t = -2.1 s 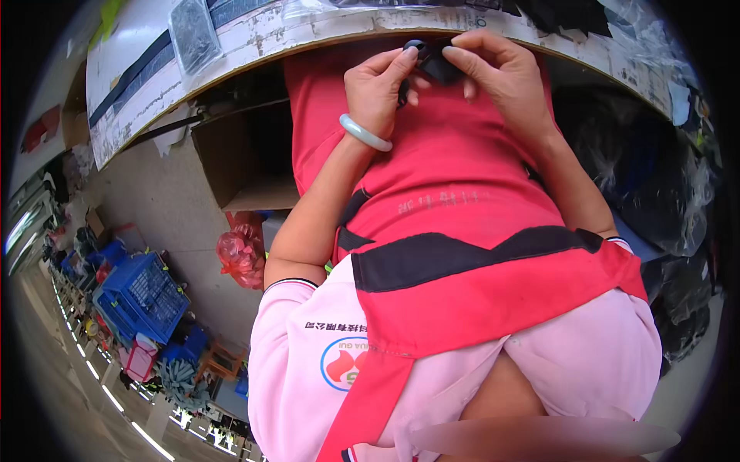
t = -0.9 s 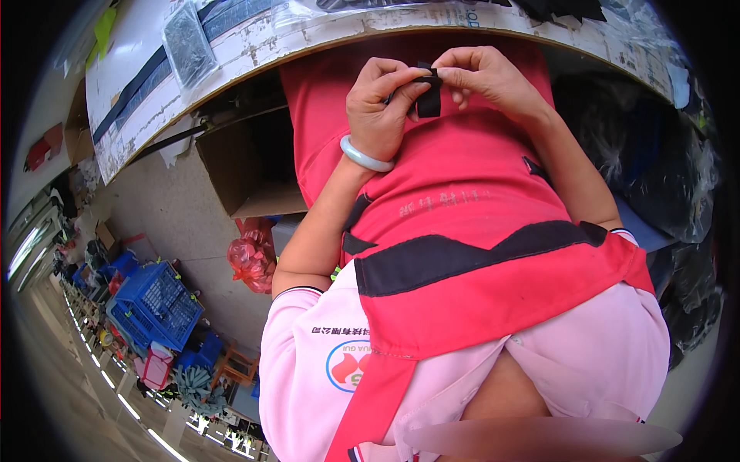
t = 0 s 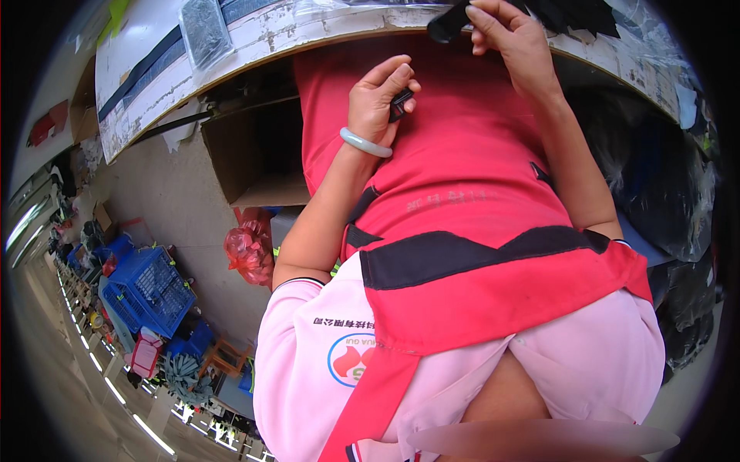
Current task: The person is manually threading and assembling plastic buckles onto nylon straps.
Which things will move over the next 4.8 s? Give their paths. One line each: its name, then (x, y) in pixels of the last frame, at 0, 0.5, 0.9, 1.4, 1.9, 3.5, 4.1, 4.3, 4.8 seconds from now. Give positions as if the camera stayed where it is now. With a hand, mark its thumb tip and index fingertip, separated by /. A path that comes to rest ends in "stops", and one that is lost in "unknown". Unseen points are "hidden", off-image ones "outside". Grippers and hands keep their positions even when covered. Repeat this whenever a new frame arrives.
black nylon strap: (453, 20) (372, 75) (259, 80) hidden hidden hidden hidden hidden hidden
black plastic buckle: (438, 32) (372, 96) (239, 97) hidden hidden hidden hidden hidden hidden
black plastic buckle: (401, 100) (392, 105) (385, 108) (404, 68) (412, 72) (424, 54) (429, 54) (430, 55) (445, 85)
black nylon strap: hidden hidden hidden hidden hidden (465, 97) (440, 76) (433, 68) (441, 75)
black plastic buckle: (395, 112) (356, 111) (375, 122) hidden hidden (406, 100) hidden hidden hidden
left hand: (404, 68)/(409, 60) (356, 68)/(374, 69) (376, 80)/(387, 71) (418, 80)/(405, 48) (414, 74)/(421, 71) (411, 52)/(431, 58) (420, 62)/(420, 50) (422, 67)/(424, 52) (433, 92)/(440, 79)
right hand: (474, 12)/(465, 11) (376, 60)/(373, 58) (307, 59)/(294, 51) (413, 63)/(409, 67) outside (445, 61)/(437, 57) (441, 65)/(444, 58) (443, 57)/(434, 48) (450, 51)/(444, 54)

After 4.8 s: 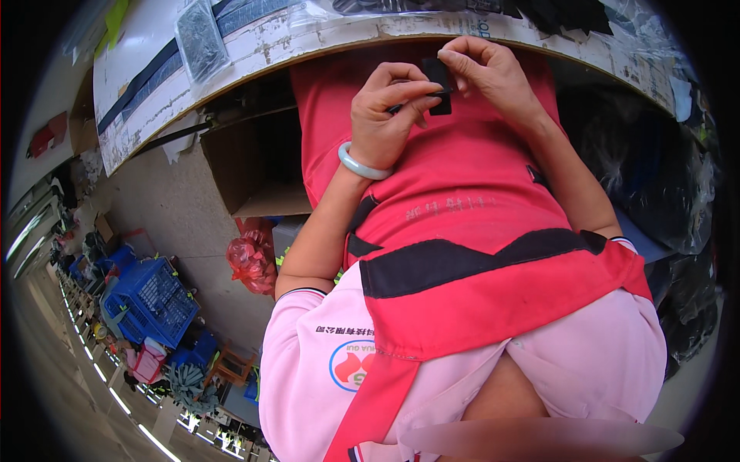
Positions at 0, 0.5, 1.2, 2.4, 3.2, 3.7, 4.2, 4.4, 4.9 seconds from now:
black plastic buckle: (442, 91) (409, 114) hidden hidden hidden hidden hidden hidden hidden
black nylon strap: (437, 81) (411, 90) hidden hidden hidden hidden hidden hidden hidden
black plastic buckle: hidden hidden (334, 95) (384, 98) (411, 98) (405, 90) (408, 74) (411, 75) (427, 102)
black nylon strap: hidden hidden hidden (440, 104) (436, 103) (428, 100) (419, 95) (416, 87) (421, 86)
left hand: (430, 98)/(436, 85) (396, 116)/(402, 106) (345, 95)/(339, 70) (374, 85)/(390, 101) (400, 86)/(411, 88) (393, 89)/(406, 85) (399, 82)/(399, 72) (405, 91)/(403, 74) (416, 110)/(422, 97)
right hand: (445, 57)/(440, 59) (432, 63)/(431, 65) outside (425, 85)/(430, 105) (416, 76)/(405, 76) (419, 82)/(416, 78) (421, 86)/(428, 91) (429, 66)/(418, 62) (431, 67)/(427, 69)

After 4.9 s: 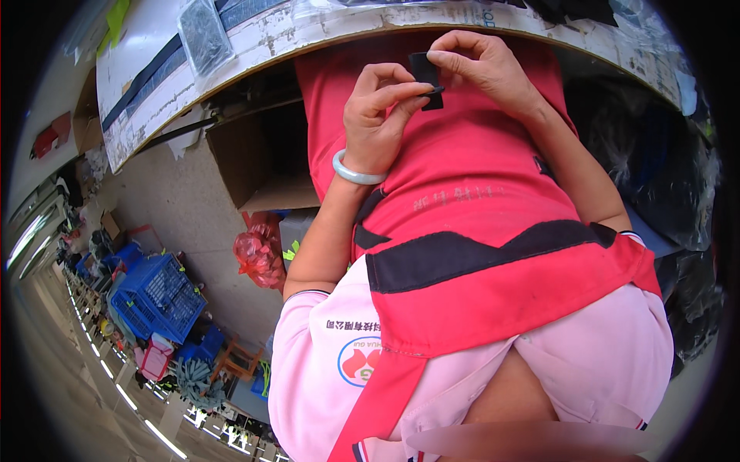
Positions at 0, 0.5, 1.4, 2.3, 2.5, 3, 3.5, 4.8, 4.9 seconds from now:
black plastic buckle: (432, 91) (335, 146) hidden hidden hidden hidden hidden hidden hidden
black nylon strap: (425, 76) (331, 126) hidden hidden hidden hidden hidden hidden hidden
handful of black plastic buckles: hidden hidden hidden outside outside (422, 30) (439, 89) (425, 94) (426, 94)
black plastic buckle: hidden hidden hidden hidden hidden (447, 1) (469, 42) (449, 52) (450, 51)
left hand: (421, 100)/(427, 86) (328, 151)/(331, 142) outside outside outside outside (450, 50)/(473, 72) (432, 55)/(446, 60) (436, 55)/(447, 62)
right hand: (435, 57)/(431, 59) (403, 94)/(400, 86) (421, 90)/(417, 91) (422, 87)/(417, 86) (423, 77)/(419, 78) (459, 10)/(455, 16) (479, 44)/(464, 38) outside outside

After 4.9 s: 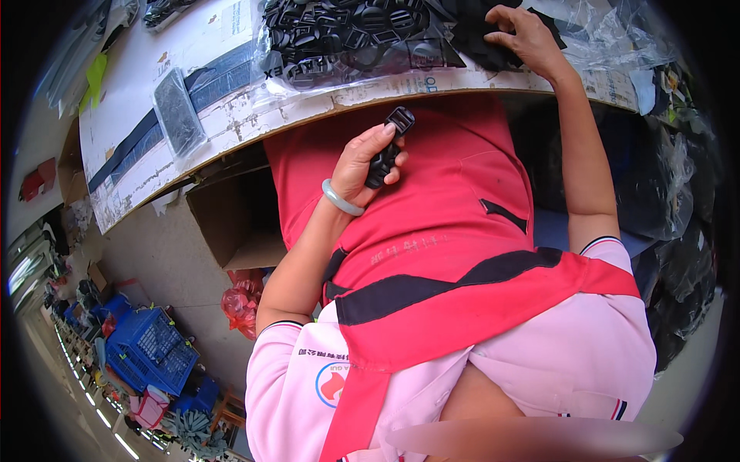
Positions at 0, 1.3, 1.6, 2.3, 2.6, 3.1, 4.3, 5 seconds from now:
handful of black plastic buckles: (380, 165) (359, 138) (353, 136) (354, 164) (362, 165) (366, 172) (358, 167) (356, 171)
black plastic buckle: (400, 120) (373, 97) (368, 96) (378, 116) (375, 122) (374, 139) (376, 133) (388, 154)
black nylon strap: hidden (431, 132) (427, 134) (425, 144) (411, 147) (403, 128) (383, 152) (388, 164)
left hand: (387, 127)/(399, 130) (377, 113)/(376, 101) (369, 113)/(365, 98) (364, 126)/(375, 120) (363, 122)/(379, 126) (364, 134)/(380, 128) (370, 143)/(370, 130) (385, 163)/(388, 150)
right hand: (493, 41)/(499, 27) (412, 105)/(406, 120) (406, 101)/(395, 109) (398, 111)/(385, 113) (388, 128)/(376, 120) (385, 132)/(379, 122) (386, 126)/(380, 125) (391, 138)/(388, 142)

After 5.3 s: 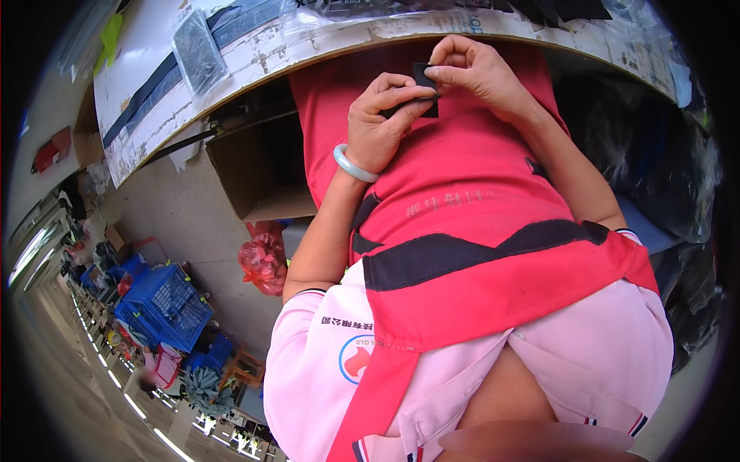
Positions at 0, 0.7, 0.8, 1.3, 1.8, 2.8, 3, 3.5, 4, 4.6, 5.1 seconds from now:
handful of black plastic buckles: (391, 112) (390, 116) (392, 115) (384, 124) (393, 126) (385, 137) (395, 130) (394, 129) (399, 125) (414, 100) (416, 130)
black plastic buckle: (429, 97) (423, 99) (426, 101) (390, 76) (405, 85) hidden hidden hidden hidden hidden hidden
black nylon strap: (425, 83) (403, 75) (407, 75) (381, 66) (425, 62) hidden hidden hidden hidden hidden hidden
black plastic buckle: hidden hidden hidden hidden hidden hidden hidden (415, 106) (433, 98) (459, 93) (438, 92)
left hand: (424, 108)/(430, 95) (417, 110)/(413, 89) (417, 109)/(414, 92) (380, 83)/(393, 83) (402, 89)/(409, 87) (374, 95)/(388, 80) (391, 83)/(410, 72) (396, 86)/(417, 81) (408, 86)/(423, 70) (442, 102)/(446, 75) (437, 95)/(442, 93)
right hand: (433, 72)/(431, 68) (399, 45)/(398, 38) (402, 43)/(399, 35) (419, 101)/(412, 96) (426, 95)/(419, 90) (391, 110)/(386, 105) (406, 105)/(410, 105) (425, 103)/(433, 107) (448, 83)/(449, 89) (470, 77)/(463, 85) (547, 32)/(546, 17)

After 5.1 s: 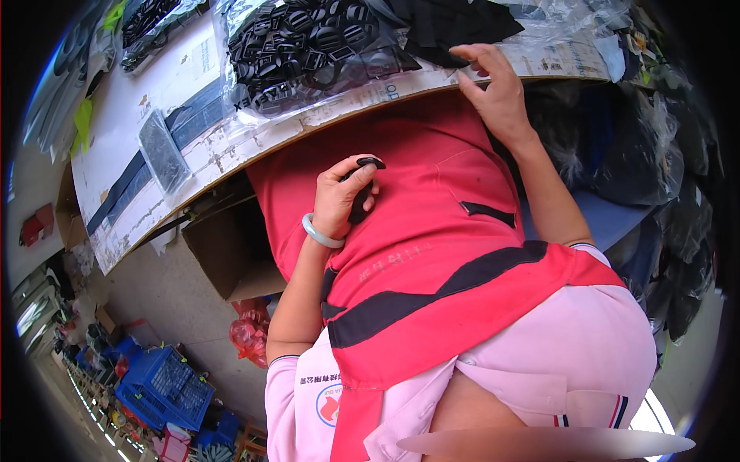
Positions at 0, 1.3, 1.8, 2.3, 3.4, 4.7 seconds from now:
handful of black plastic buckles: (358, 202) (341, 170) (345, 176) (345, 185) (343, 202) (345, 200)
black plastic buckle: (371, 163) (354, 137) (361, 145) (346, 136) (383, 176) hidden
black nylon strap: hidden (385, 154) (382, 159) (365, 147) (367, 155) hidden
left hand: (370, 166)/(376, 162) (358, 150)/(351, 142) (359, 157)/(356, 147) (347, 143)/(348, 137) (371, 184)/(375, 173) (326, 160)/(344, 152)
right hand: (461, 73)/(457, 58) (380, 131)/(375, 123) (370, 132)/(363, 128) (376, 142)/(372, 137) (373, 131)/(367, 135) (341, 174)/(343, 173)

